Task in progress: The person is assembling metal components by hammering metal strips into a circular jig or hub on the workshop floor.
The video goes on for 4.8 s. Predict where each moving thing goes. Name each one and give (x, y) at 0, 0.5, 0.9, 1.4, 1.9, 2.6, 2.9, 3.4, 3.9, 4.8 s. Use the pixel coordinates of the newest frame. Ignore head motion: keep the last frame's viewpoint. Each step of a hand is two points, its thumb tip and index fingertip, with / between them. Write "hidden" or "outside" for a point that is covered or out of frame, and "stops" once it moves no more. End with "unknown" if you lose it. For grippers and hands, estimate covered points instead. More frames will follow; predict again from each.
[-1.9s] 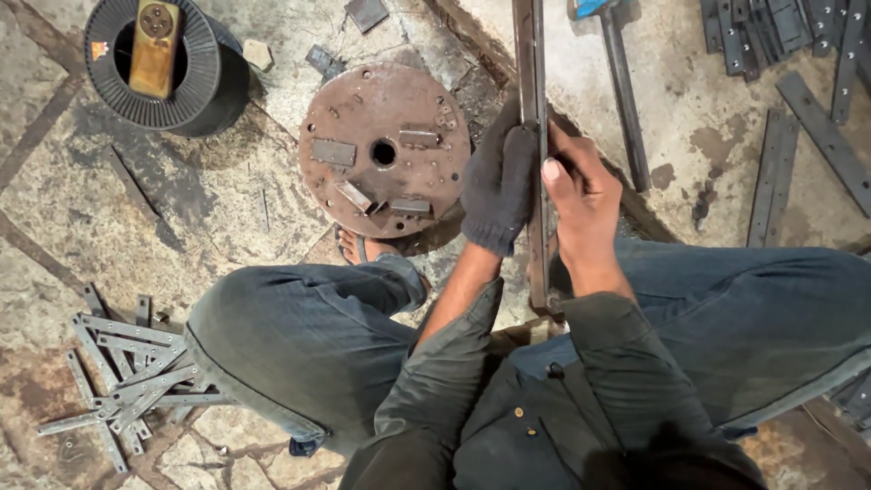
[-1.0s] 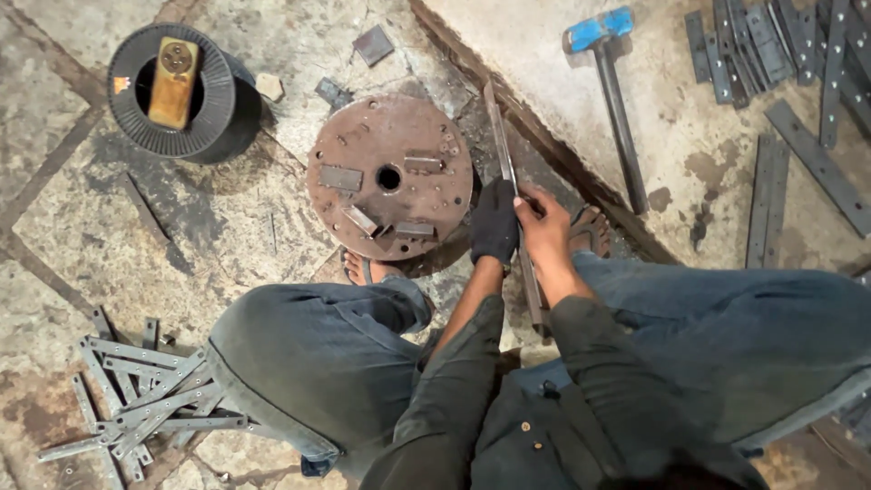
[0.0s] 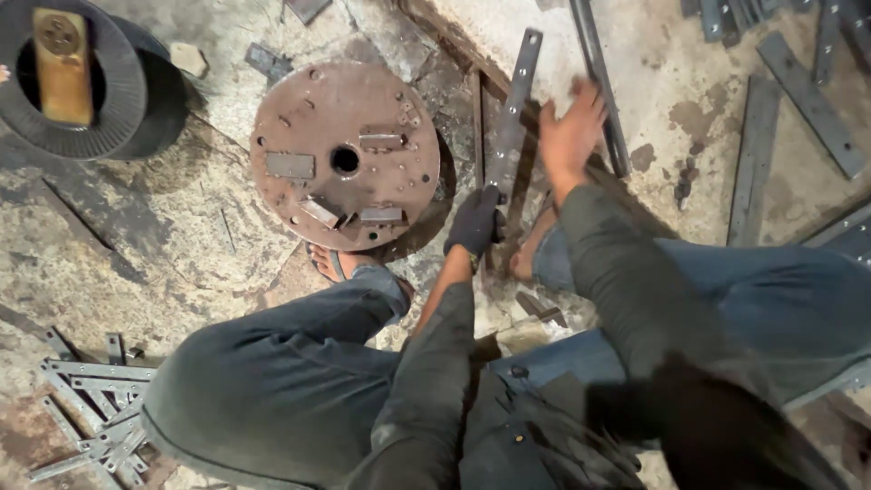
grey perforated metal strip: (510, 129) (511, 97) (516, 67) (520, 62) (523, 63) (521, 85) (519, 94) (531, 86) (552, 78) (551, 111)
long rusty square metal bar: (479, 163) (479, 163) (479, 163) (479, 163) (479, 163) (479, 163) (479, 163) (479, 163) (470, 165) (488, 139)
blue-headed hammer: (596, 68) (585, 49) (584, 56) (571, 66) (575, 62) (590, 65) (623, 84) (611, 99) stops
left hand: (493, 187)/(503, 199) (488, 152)/(492, 169) (506, 83)/(503, 112) (509, 84)/(509, 103) (507, 88)/(507, 111) (495, 133)/(502, 156) (495, 157)/(504, 179) (510, 179)/(520, 192) (484, 192)/(461, 193) (490, 142)/(490, 117)
right hand: (548, 101)/(575, 80) (579, 70)/(599, 54) (583, 86)/(596, 113) (580, 96)/(599, 106) (572, 98)/(597, 115) (584, 96)/(606, 111) (617, 114)/(637, 107) (516, 126)/(516, 135) (523, 183)/(519, 180) (543, 171)/(544, 146)

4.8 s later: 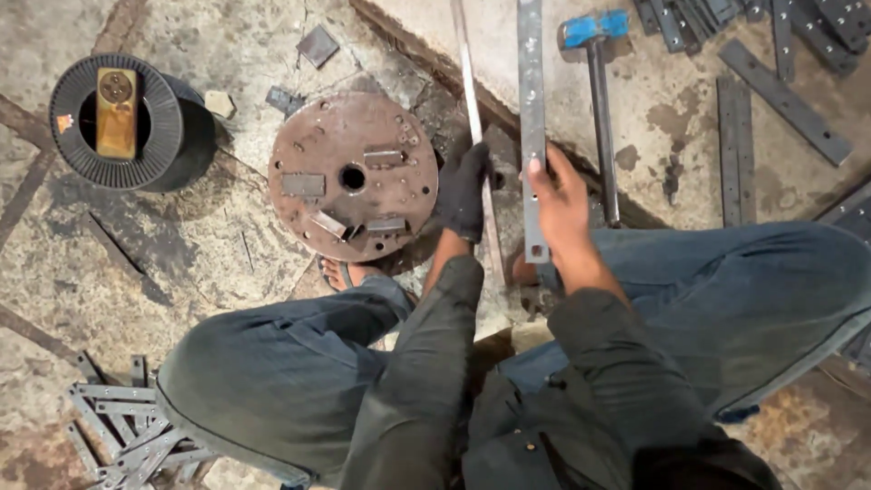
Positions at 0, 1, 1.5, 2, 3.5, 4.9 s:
grey perforated metal strip: (532, 109) (525, 114) (526, 113) (526, 111) (532, 121) (510, 133)
long rusty square metal bar: (476, 136) (512, 140) (512, 142) (514, 141) (515, 145) (491, 150)
left hand: (482, 146)/(482, 127) (506, 131)/(507, 110) (509, 130)/(504, 108) (509, 129)/(502, 105) (510, 132)/(504, 105) (488, 141)/(484, 125)
right hand: (529, 164)/(531, 144) (527, 164)/(522, 141) (530, 162)/(522, 141) (527, 165)/(523, 141) (528, 163)/(545, 127) (514, 172)/(522, 138)

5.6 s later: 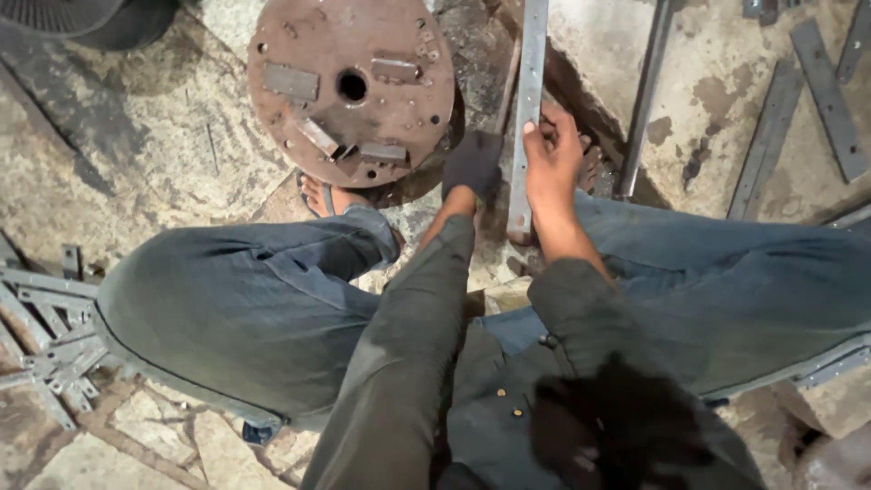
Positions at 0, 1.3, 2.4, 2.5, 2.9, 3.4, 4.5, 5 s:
grey perforated metal strip: (529, 95) (399, 107) (393, 109) (391, 112) (388, 113) (396, 118) (392, 104) (395, 119)
long rusty square metal bar: (502, 120) (452, 137) stops
blue-headed hammer: (649, 75) (649, 75) (471, 65) (450, 68) (443, 102) (445, 121) (442, 84) (430, 104)
left hand: (494, 134)/(487, 141) (396, 173)/(394, 170) (393, 159)/(388, 176) (391, 160)/(388, 177) (392, 162)/(387, 176) (397, 175)/(389, 179) (400, 178)/(393, 194) (398, 175)/(396, 184)
right hand: (526, 125)/(534, 104) (566, 54)/(590, 25) (476, 92)/(501, 99) (458, 96)/(487, 95) (451, 123)/(483, 116) (454, 132)/(477, 118) (456, 110)/(489, 111) (439, 120)/(472, 119)

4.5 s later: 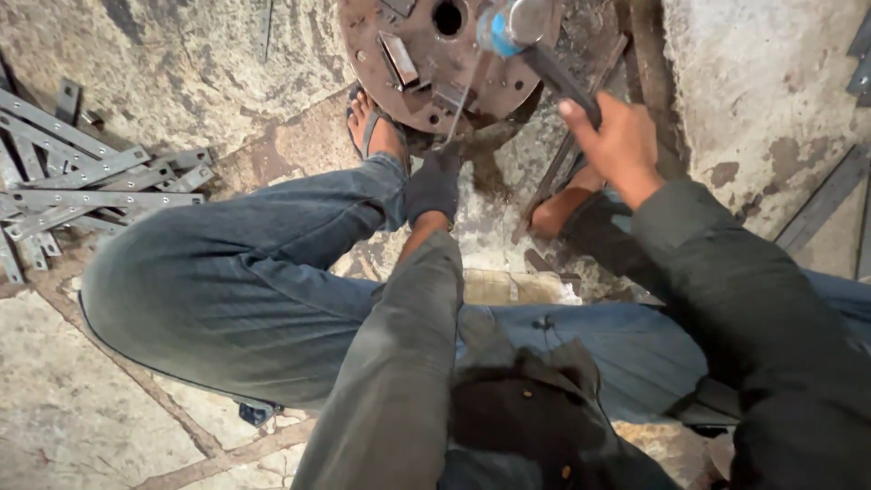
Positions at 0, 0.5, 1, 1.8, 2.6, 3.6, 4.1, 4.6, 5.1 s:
grey perforated metal strip: (479, 65) (475, 84) (488, 48) (491, 68) (735, 110) (870, 99) (767, 114) (736, 98) (741, 109)
long rusty square metal bar: (568, 147) (568, 147) (568, 147) (568, 147) (568, 147) (617, 149) (685, 114) (730, 133) (751, 145)
blue-headed hammer: (551, 71) (532, 92) (551, 101) (763, 82) (723, 114) stops
left hand: (457, 153)/(439, 163) (456, 150)/(447, 154) (462, 132)/(455, 131) (468, 120)/(500, 154) (668, 150)/(687, 202) (595, 177)/(578, 169) (654, 132)/(660, 92) (673, 143)/(684, 90) (676, 149)/(684, 95)
right hand: (561, 114)/(591, 126) (541, 121)/(573, 130) (547, 132)/(579, 135) (740, 131)/(768, 127) (761, 119)/(714, 106) (838, 144)/(833, 140) (777, 118)/(765, 121) (736, 114)/(728, 119) (750, 112)/(739, 115)

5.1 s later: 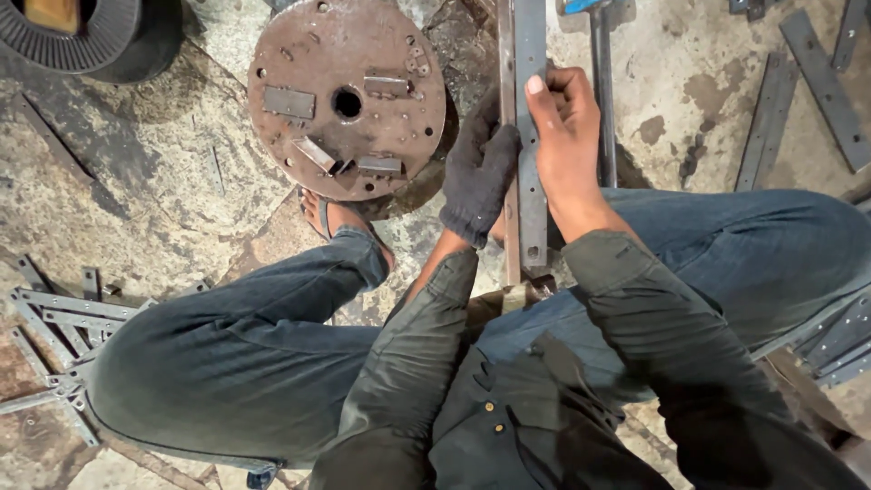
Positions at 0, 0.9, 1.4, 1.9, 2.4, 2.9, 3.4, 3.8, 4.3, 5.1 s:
grey perforated metal strip: (531, 84) (541, 81) (525, 115) (482, 140) (409, 124) (382, 144) (391, 138) (390, 139) (383, 142) (382, 144)
long rusty square metal bar: (509, 112) (514, 124) (473, 165) (353, 144) stops
blue-headed hammer: (603, 84) (603, 84) (603, 84) (603, 84) (603, 84) (603, 84) (582, 55) (427, 97) (383, 143) (400, 141)
left hand: (508, 132)/(497, 91) (515, 124)/(507, 81) (500, 167)/(487, 149) (453, 196)/(445, 196) (415, 184)/(402, 193) (387, 197)/(379, 198) stops
right hand: (535, 84)/(535, 89) (546, 81)/(549, 87) (527, 104)/(535, 109) (480, 139)/(492, 137) (405, 140)/(418, 134) (522, 78)/(554, 52) (578, 76)/(594, 68) (429, 114)/(464, 112) (404, 167)/(434, 165) (419, 160)/(430, 157)

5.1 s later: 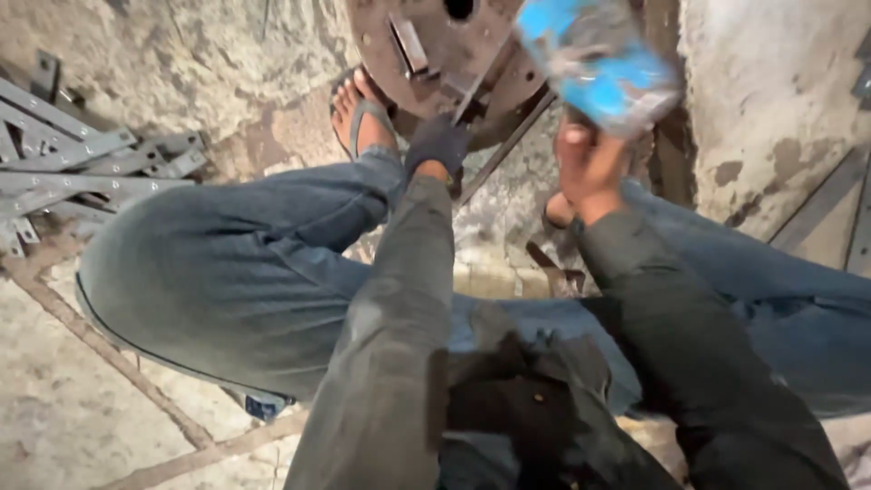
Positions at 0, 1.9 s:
grey perforated metal strip: (490, 61) (609, 425)
blue-headed hammer: (596, 88) outside
left hand: (465, 123)/(457, 119) (492, 474)/(482, 401)
right hand: (576, 117)/(571, 114) (601, 340)/(588, 327)

